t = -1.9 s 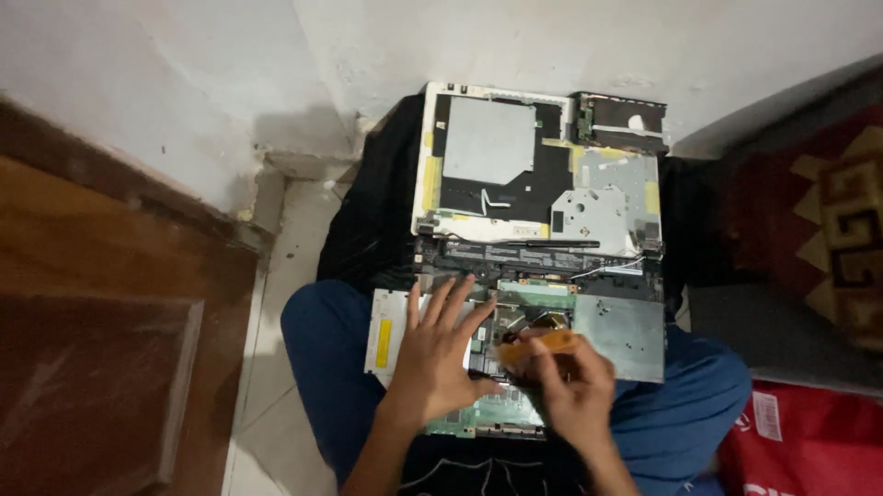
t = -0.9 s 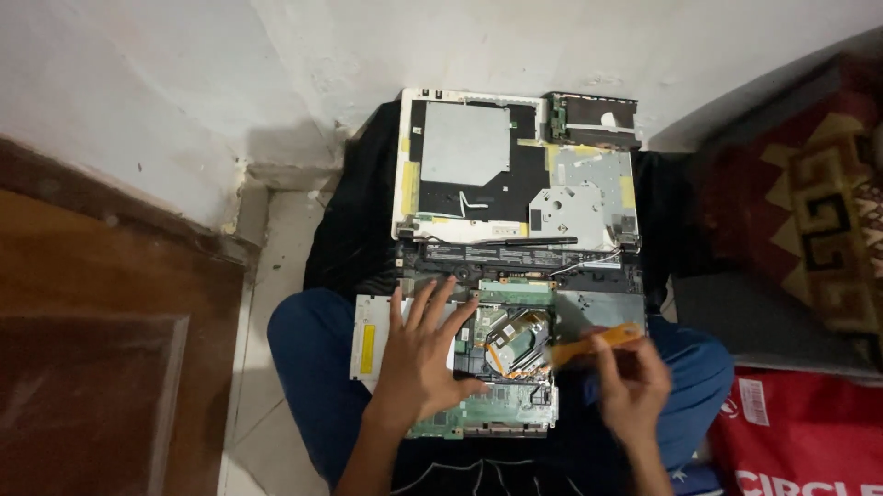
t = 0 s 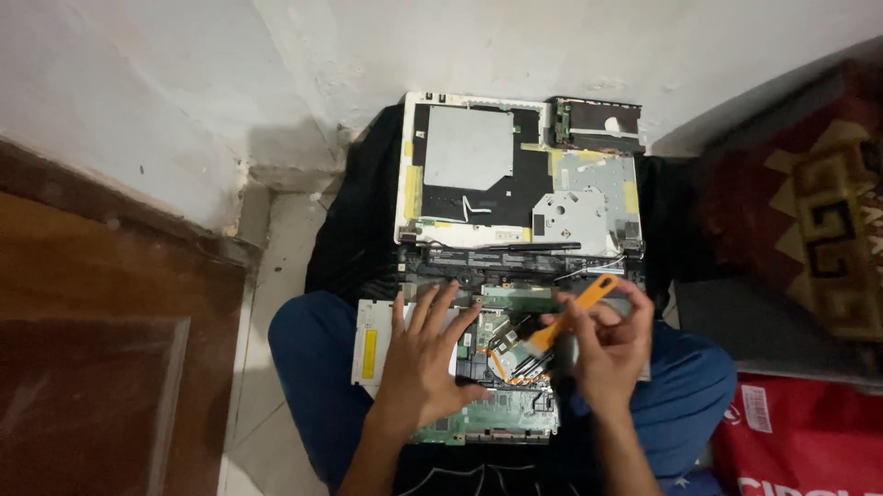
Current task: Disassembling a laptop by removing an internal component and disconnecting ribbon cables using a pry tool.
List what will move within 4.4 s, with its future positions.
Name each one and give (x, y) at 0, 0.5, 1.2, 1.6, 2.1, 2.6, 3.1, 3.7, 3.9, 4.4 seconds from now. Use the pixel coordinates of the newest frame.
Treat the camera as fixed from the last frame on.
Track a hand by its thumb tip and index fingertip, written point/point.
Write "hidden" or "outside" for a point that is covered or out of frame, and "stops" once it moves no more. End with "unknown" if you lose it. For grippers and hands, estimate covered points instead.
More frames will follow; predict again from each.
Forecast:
orange-handled brush tool: (571, 314) (531, 316) (527, 316) (551, 309) (555, 335) (561, 349) (670, 234) (624, 199) (622, 208) (605, 226)
right hand: (571, 312)/(607, 285) (528, 319)/(544, 312) (530, 319)/(541, 321) (549, 313)/(564, 316) (549, 339)/(564, 343) (557, 352)/(567, 352) (686, 227)/(689, 225) (644, 208)/(650, 200) (643, 214)/(647, 206) (625, 245)/(628, 228)

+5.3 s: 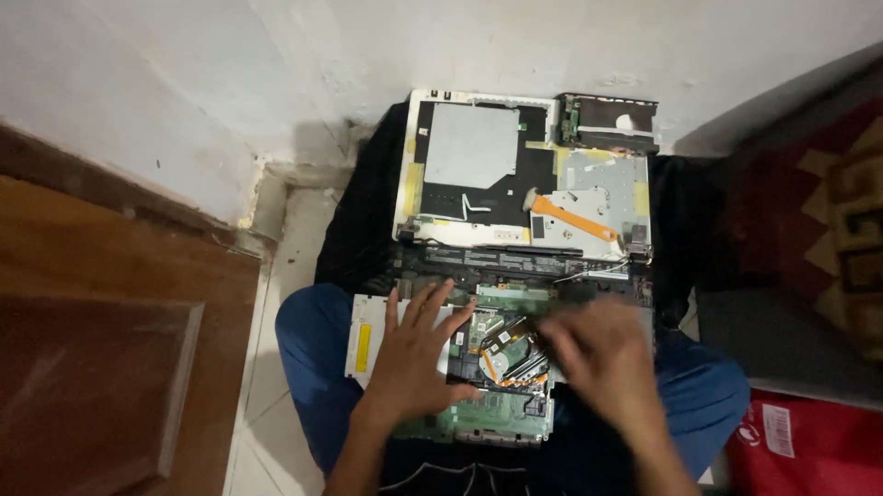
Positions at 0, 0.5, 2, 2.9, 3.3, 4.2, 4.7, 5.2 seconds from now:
left hand: (477, 398)/(472, 302) (482, 400)/(473, 307) (482, 368)/(471, 312) (480, 366)/(470, 311) (503, 370)/(473, 311) (514, 361)/(474, 307) (495, 409)/(491, 326) (489, 402)/(496, 332)
right hand: (551, 329)/(557, 318) (506, 395)/(518, 360) (502, 389)/(514, 362) (517, 370)/(515, 335) (523, 367)/(520, 336) (524, 382)/(514, 364) (507, 381)/(510, 363) (499, 385)/(507, 361)

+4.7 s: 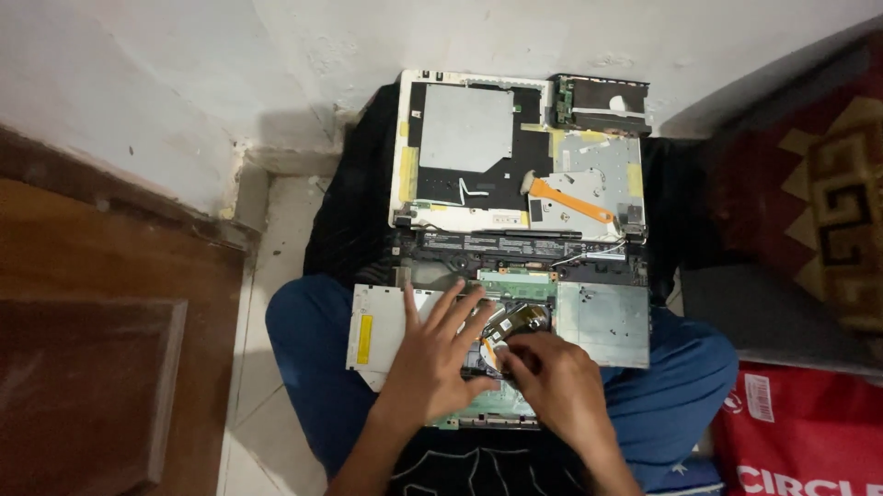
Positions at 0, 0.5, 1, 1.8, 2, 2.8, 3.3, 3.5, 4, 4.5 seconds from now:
left hand: (499, 391)/(493, 309) (492, 385)/(497, 315) (497, 387)/(500, 332) (497, 383)/(500, 332) (496, 385)/(498, 330) (497, 384)/(502, 311) (513, 391)/(507, 324) stops
right hand: (510, 364)/(511, 345) (501, 368)/(508, 344) (506, 364)/(507, 357) (501, 375)/(507, 346) (503, 370)/(509, 348) (546, 351)/(567, 329) (531, 376)/(530, 351) (517, 381)/(519, 368) stops

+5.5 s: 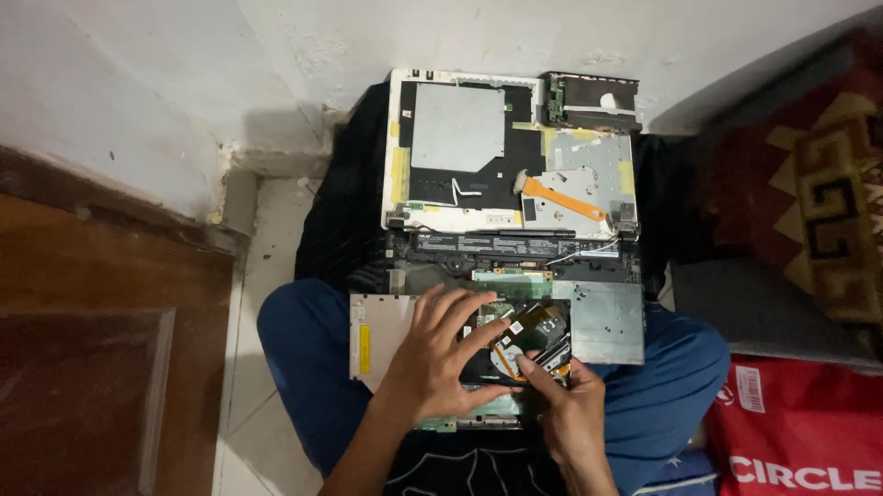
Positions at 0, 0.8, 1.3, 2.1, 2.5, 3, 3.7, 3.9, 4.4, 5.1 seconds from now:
left hand: (507, 389)/(505, 322) (507, 388)/(504, 318) (504, 388)/(503, 318) (505, 389)/(504, 321) (505, 390)/(503, 321) (503, 393)/(511, 324) (506, 392)/(504, 320) (504, 391)/(505, 315) (510, 375)/(496, 303) (493, 333)/(487, 317)
right hand: (528, 367)/(527, 360) (532, 369)/(529, 356) (549, 366)/(533, 353) (580, 351)/(555, 342) (571, 351)/(548, 330) (543, 336)/(537, 335) (544, 341)/(541, 337) (541, 347)/(540, 337) (544, 346)/(539, 336) (529, 361)/(538, 342)

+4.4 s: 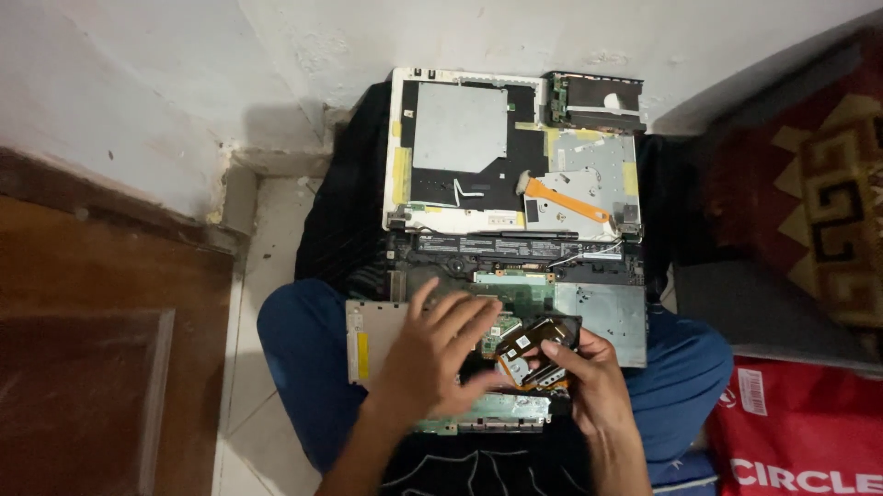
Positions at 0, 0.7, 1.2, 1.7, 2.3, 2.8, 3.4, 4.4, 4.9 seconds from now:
left hand: (513, 377)/(499, 305) (495, 335)/(490, 319) (504, 330)/(506, 321) (520, 378)/(517, 318) (482, 351)/(513, 320) (495, 337)/(497, 336) (468, 337)/(496, 330) (464, 343)/(499, 333) (485, 364)/(487, 319)
right hand: (546, 348)/(541, 337) (531, 363)/(540, 343) (532, 369)/(533, 352) (541, 356)/(538, 346) (530, 368)/(532, 353) (531, 369)/(535, 329) (535, 369)/(540, 342) (534, 373)/(543, 348) (535, 369)/(542, 339)

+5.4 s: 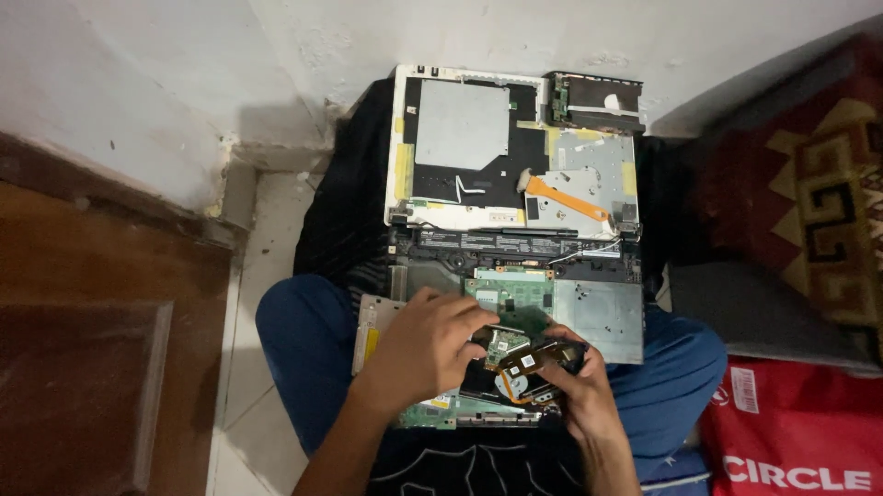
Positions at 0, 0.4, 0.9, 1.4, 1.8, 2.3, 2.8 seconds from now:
left hand: (476, 354)/(491, 321) (474, 352)/(494, 322) (473, 349)/(494, 323) (489, 357)/(499, 318) (535, 360)/(534, 312) (532, 350)/(547, 316) (531, 369)/(549, 342)
right hand: (535, 368)/(540, 339) (537, 367)/(546, 352) (537, 368)/(544, 350) (538, 362)/(538, 329) (552, 358)/(541, 345) (565, 370)/(545, 331) (571, 353)/(547, 324)

